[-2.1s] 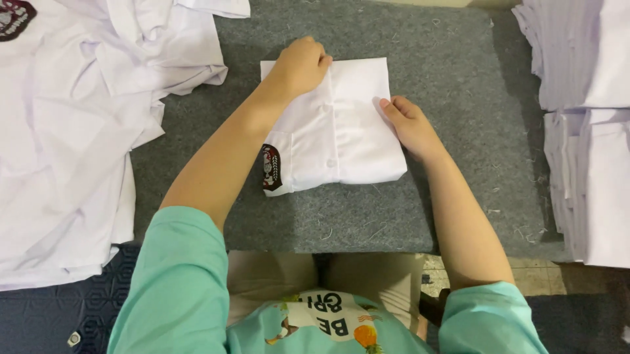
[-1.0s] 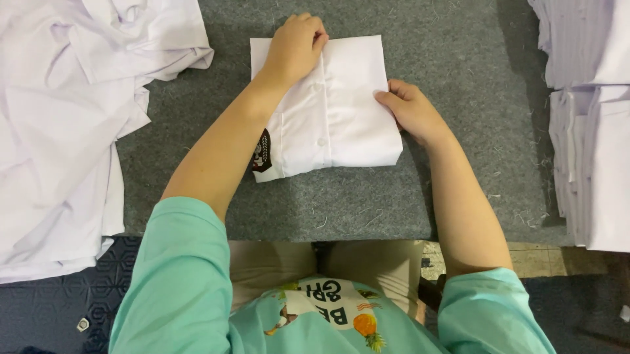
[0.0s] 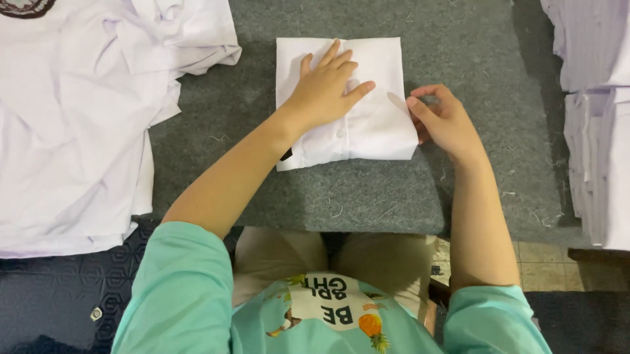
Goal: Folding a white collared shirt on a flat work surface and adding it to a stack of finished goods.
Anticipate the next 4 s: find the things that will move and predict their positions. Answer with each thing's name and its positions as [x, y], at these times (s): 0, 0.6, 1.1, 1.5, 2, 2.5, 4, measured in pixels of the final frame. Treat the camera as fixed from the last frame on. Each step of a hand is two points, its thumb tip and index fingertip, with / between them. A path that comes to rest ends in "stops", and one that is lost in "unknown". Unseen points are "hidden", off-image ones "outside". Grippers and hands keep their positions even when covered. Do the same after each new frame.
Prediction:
folded white collared shirt: [345, 100] [342, 107] [343, 104] [344, 107] stops
left hand: [372, 85]/[356, 67] [370, 105]/[358, 68] [360, 133]/[359, 98] [360, 140]/[364, 105] [306, 157]/[304, 121] [295, 161]/[269, 158] [284, 151]/[270, 128]
right hand: [410, 100]/[411, 99] [400, 159]/[403, 142] [391, 143]/[377, 136] [364, 148]/[363, 116] [389, 173]/[380, 157] [386, 170]/[386, 171] [465, 132]/[475, 152]

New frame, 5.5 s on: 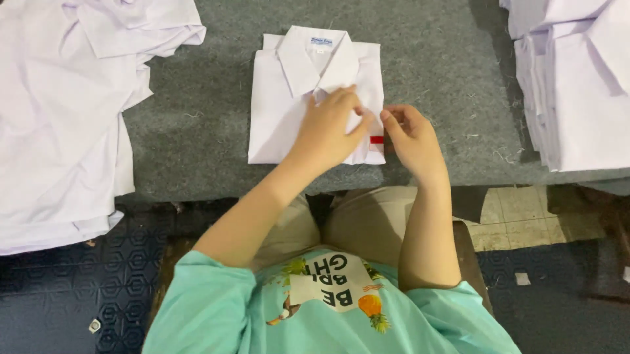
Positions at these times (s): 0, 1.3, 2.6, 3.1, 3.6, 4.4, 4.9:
folded white collared shirt: [317, 100] [323, 109] [330, 106] stops
left hand: [365, 119]/[357, 116] [270, 176]/[262, 180] [268, 58]/[266, 60] [276, 66]/[277, 58] [272, 67]/[281, 59] [267, 60]/[262, 73] [269, 65]/[267, 75]
right hand: [381, 114]/[381, 113] [398, 170]/[399, 168] [381, 55]/[387, 53] [377, 57]/[376, 58] [373, 59]/[367, 52] [379, 53]/[392, 78] [379, 59]/[381, 70]

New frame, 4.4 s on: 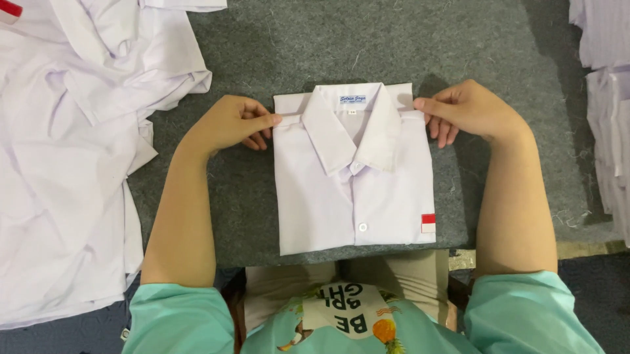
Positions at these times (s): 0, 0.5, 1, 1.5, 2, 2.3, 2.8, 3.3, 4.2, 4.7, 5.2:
left hand: [280, 120]/[275, 130] [282, 123]/[280, 132] [281, 121]/[286, 117] [392, 258]/[416, 209] [384, 257]/[415, 212] [394, 262]/[414, 222] [388, 273]/[417, 219] [388, 272]/[416, 219] [390, 267]/[416, 219] [391, 267]/[420, 218] [391, 264]/[418, 223]
right hand: [412, 104]/[427, 133] [412, 110]/[414, 122] [412, 117]/[407, 109] [409, 142]/[407, 137] [436, 95]/[433, 95] [437, 86]/[433, 88] [413, 100]/[415, 108] [414, 114]/[416, 121] [399, 118]/[397, 118] [405, 93]/[405, 99] [412, 121]/[411, 122]

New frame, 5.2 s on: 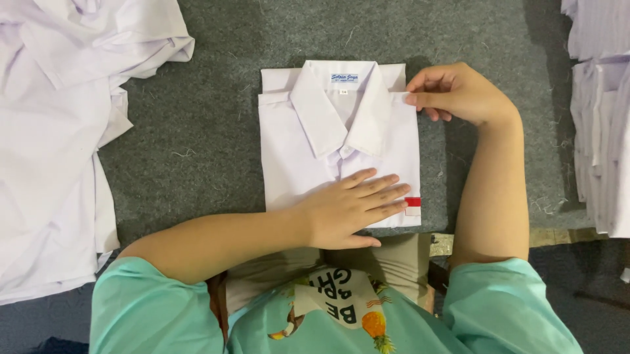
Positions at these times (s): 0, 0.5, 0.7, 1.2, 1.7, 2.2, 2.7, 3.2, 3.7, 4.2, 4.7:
left hand: [379, 245]/[407, 206] [378, 245]/[406, 205] [377, 246]/[405, 206] [377, 246]/[407, 207] [378, 245]/[407, 204] [378, 245]/[408, 205] [375, 247]/[407, 206] [376, 248]/[408, 204] [376, 248]/[409, 204] [384, 247]/[408, 215] [282, 96]/[273, 97]
right hand: [406, 101]/[406, 103] [399, 96]/[400, 96] [398, 96]/[396, 95] [400, 98]/[392, 87] [393, 88]/[390, 83] [390, 86]/[389, 88] [389, 65]/[391, 77] [426, 28]/[413, 63] [402, 97]/[422, 117] [422, 59]/[423, 84] [403, 92]/[408, 102]

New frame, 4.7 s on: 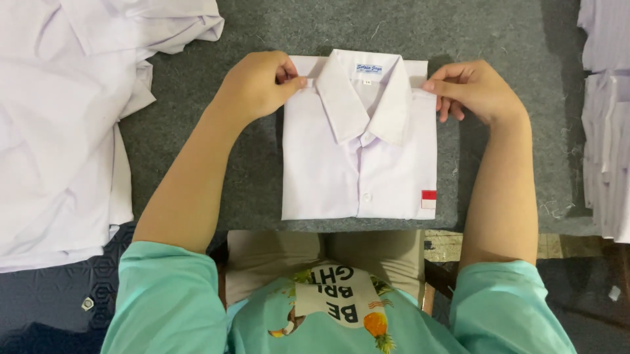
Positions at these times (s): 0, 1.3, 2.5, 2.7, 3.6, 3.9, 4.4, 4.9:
left hand: [304, 82]/[294, 83] [293, 71]/[282, 61] [294, 58]/[282, 48] [293, 55]/[281, 46] [286, 41]/[286, 46] [286, 41]/[286, 45] [368, 130]/[360, 56] [374, 171]/[364, 81]
right hand: [422, 87]/[427, 97] [425, 69]/[430, 79] [427, 66]/[433, 56] [427, 66]/[433, 54] [394, 58]/[394, 55] [421, 33]/[416, 38] [413, 46]/[409, 47] [364, 83]/[366, 49]

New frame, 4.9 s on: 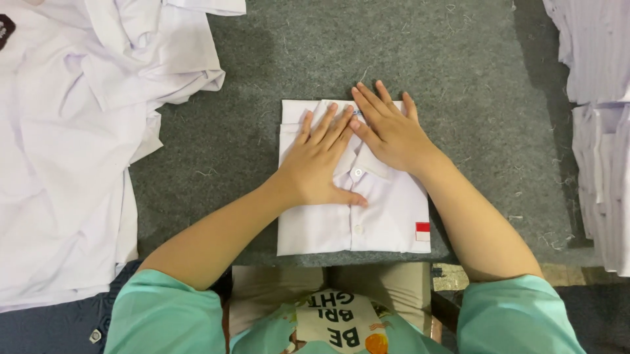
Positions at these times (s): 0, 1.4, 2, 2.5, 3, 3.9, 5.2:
folded white collared shirt: [353, 177] [353, 173] [353, 135] [350, 132] [350, 136] stops
left hand: [365, 207]/[353, 122] [302, 132]/[296, 108] [287, 89]/[288, 69] [379, 215]/[390, 163] [379, 246]/[400, 208] [437, 159]/[411, 107] [341, 173]/[305, 129]
right hand: [352, 124]/[355, 92] [398, 136]/[394, 106] [405, 85]/[420, 57] [400, 88]/[401, 67] [365, 109]/[361, 79] [405, 79]/[393, 71] [361, 110]/[359, 77]

